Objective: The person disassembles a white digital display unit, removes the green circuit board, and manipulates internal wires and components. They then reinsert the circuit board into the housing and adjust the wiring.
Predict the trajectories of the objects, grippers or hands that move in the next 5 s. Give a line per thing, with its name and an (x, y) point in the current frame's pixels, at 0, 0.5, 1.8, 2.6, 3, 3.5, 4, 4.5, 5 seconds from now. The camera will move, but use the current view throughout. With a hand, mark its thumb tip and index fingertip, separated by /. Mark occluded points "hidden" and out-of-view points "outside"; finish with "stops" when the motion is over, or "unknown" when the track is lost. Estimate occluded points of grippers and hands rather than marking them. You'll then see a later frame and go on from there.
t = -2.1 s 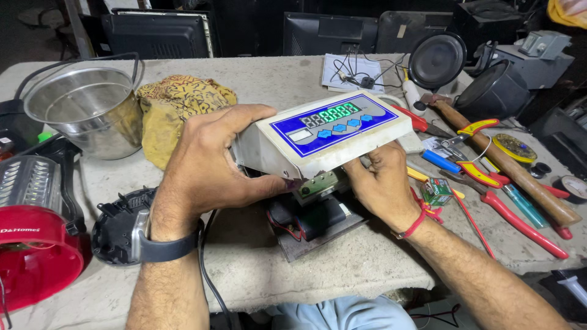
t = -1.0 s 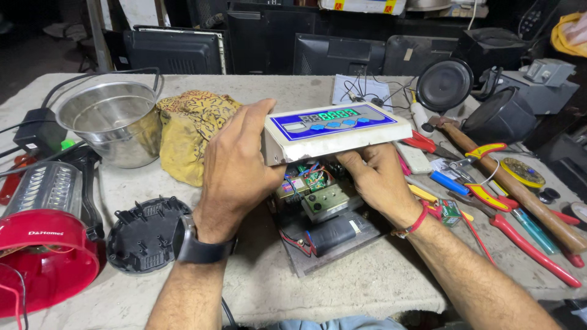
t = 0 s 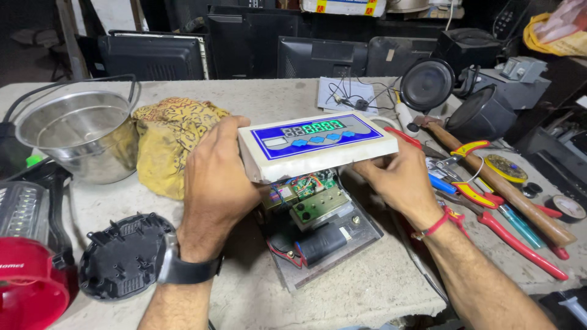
white display cover with blue panel: (314, 144) (301, 137) (295, 126) (289, 121) (283, 106) (283, 102) (298, 116) (306, 128) (307, 132)
green seven-segment display circuit board: hidden hidden (401, 73) (403, 105) hidden hidden hidden hidden hidden
gray ribbon cable with black connector: hidden hidden (380, 113) (365, 129) (365, 154) (316, 137) hidden hidden hidden
left hand: (281, 150)/(244, 120) (269, 141)/(233, 128) (258, 139)/(224, 126) (253, 146)/(216, 130) (256, 137)/(211, 128) (260, 137)/(214, 124) (269, 150)/(231, 123) (282, 152)/(244, 118) (278, 154)/(243, 123)
right hand: (356, 162)/(359, 149) (362, 124)/(359, 112) (410, 90)/(421, 86) (396, 110)/(395, 84) (380, 124)/(383, 104) (332, 92)/(318, 94) (357, 104)/(341, 111) (379, 114)/(327, 130) (372, 123)/(332, 141)

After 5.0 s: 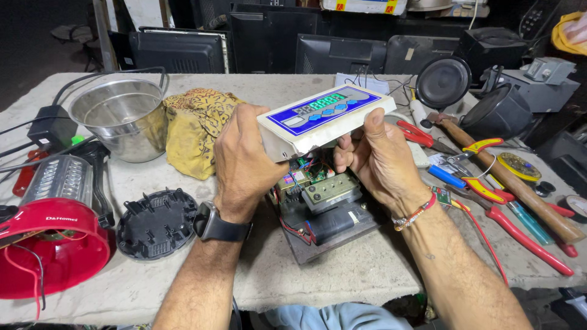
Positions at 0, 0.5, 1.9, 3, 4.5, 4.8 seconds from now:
white display cover with blue panel: (321, 121) (282, 106) (258, 96) (251, 92) (291, 105) (301, 101)
gray ribbon cable with black connector: hidden (338, 149) (280, 153) (286, 115) (358, 159) (357, 157)
orange and red wire lead: (334, 120) (334, 120) (281, 98) (307, 110) stops
left hand: (293, 141)/(262, 111) (248, 120)/(227, 114) (231, 109)/(205, 97) (235, 109)/(193, 90) (255, 112)/(242, 100) (273, 105)/(251, 90)
right hand: (381, 113)/(344, 131) (363, 141)/(360, 138) (295, 132)/(301, 128) (309, 126)/(298, 116) (385, 167)/(379, 134) (383, 165)/(373, 138)

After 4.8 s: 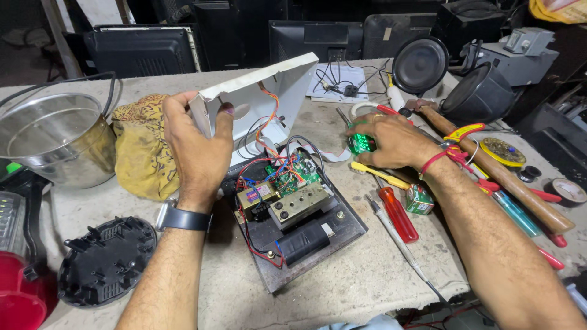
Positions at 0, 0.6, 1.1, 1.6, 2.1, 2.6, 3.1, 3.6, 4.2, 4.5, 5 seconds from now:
green seven-segment display circuit board: (360, 142) (393, 82) (361, 86) (353, 96) (359, 113) (354, 121) (354, 127) (369, 113) (315, 121) stops
gray ribbon cable with black connector: (330, 156) (344, 127) (330, 130) (321, 128) (324, 138) (329, 149) (333, 161) (310, 147) (282, 130) (286, 143) (316, 125)
left hand: (225, 111)/(197, 99) (239, 113)/(203, 97) (258, 124)/(199, 63) (313, 133)/(299, 107) (367, 149)/(358, 131) (358, 151)/(345, 151) (356, 156)/(341, 165) (331, 156)/(330, 146) (274, 147)/(275, 109) (286, 152)/(280, 100) (279, 145)/(280, 110)
right hand: (358, 162)/(345, 134) (393, 94)/(392, 74) (368, 122)/(379, 71) (360, 130)/(360, 93) (359, 139)/(346, 113) (362, 128)/(350, 128) (357, 135)/(344, 137) (381, 113)/(375, 115) (337, 90)/(336, 74) (302, 156)/(282, 115) (326, 107)/(325, 107)

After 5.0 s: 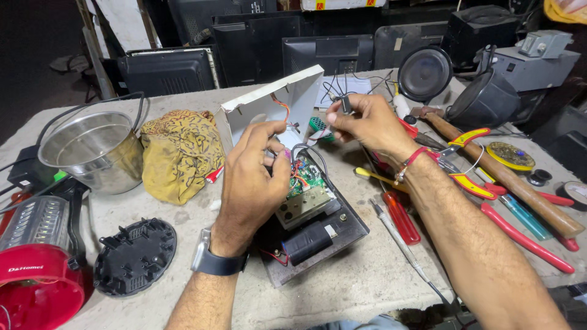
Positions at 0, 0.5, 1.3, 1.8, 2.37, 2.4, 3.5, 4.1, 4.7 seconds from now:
gray ribbon cable with black connector: (321, 134) (342, 153) (341, 155) (344, 166) (338, 188) (337, 188) (314, 163) (312, 144) (346, 163)
left hand: (282, 152)/(283, 121) (292, 157)/(296, 144) (323, 156)/(325, 135) (313, 156)/(317, 136) (312, 154)/(314, 142) (313, 155)/(314, 142) (308, 148)/(310, 131) (299, 144)/(304, 126) (267, 151)/(265, 152)
right hand: (329, 117)/(329, 116) (350, 144)/(343, 138) (349, 145)/(336, 136) (349, 160)/(341, 155) (371, 215)/(346, 204) (373, 215)/(346, 205) (342, 154)/(337, 141) (325, 159)/(319, 141) (360, 144)/(366, 128)

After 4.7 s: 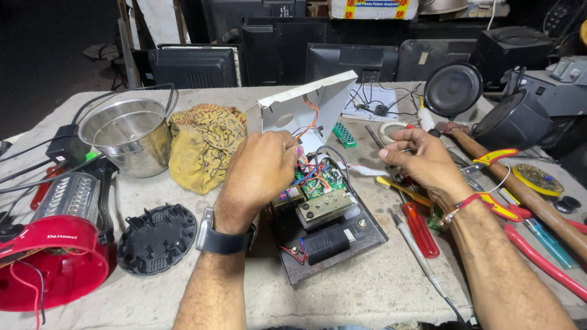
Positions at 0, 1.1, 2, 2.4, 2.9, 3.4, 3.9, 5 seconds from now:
orange and red wire lead: (314, 117) (317, 125) (319, 129) (321, 129) (325, 122) (310, 124) (311, 116) (334, 151)
left hand: (296, 149)/(293, 150) (324, 218)/(312, 200) (321, 218)/(314, 199) (301, 155)/(297, 146) (297, 150)/(307, 129) (290, 159)/(292, 149) (296, 146)/(298, 134) (312, 135)/(306, 117)
right hand: (384, 153)/(391, 138) (327, 186)/(340, 180) (335, 187)/(344, 186) (348, 184)/(355, 180) (339, 175)/(348, 171) (317, 167)/(310, 164) (319, 166)/(319, 159) (378, 187)/(373, 173)

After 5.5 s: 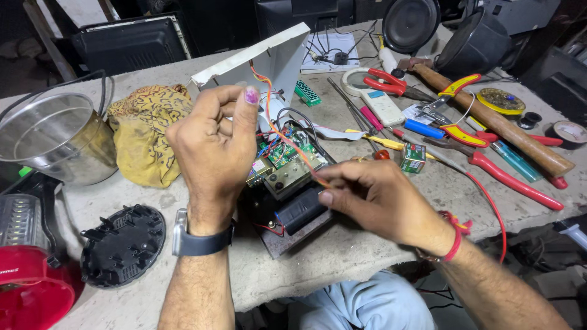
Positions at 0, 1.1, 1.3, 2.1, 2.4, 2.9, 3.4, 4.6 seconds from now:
gray ribbon cable with black connector: (338, 134) (318, 109) (299, 108) (317, 156) (309, 150) (280, 150) (275, 138) (280, 133)
orange and red wire lead: (278, 133) (257, 138) (262, 122) (271, 134) (266, 135) (268, 128) (268, 133) (281, 141)
left hand: (257, 93)/(241, 84) (255, 149)/(255, 131) (248, 140)/(256, 122) (257, 140)/(256, 136) (265, 136)/(260, 129) (262, 135)/(254, 139) (274, 148)/(258, 138) (265, 152)/(263, 142)
right hand: (323, 200)/(317, 177) (366, 87)/(374, 76) (336, 95)/(336, 86) (347, 162)/(333, 145) (325, 156)/(318, 158) (278, 144)/(280, 141) (283, 138)/(288, 141) (284, 151)/(276, 142)

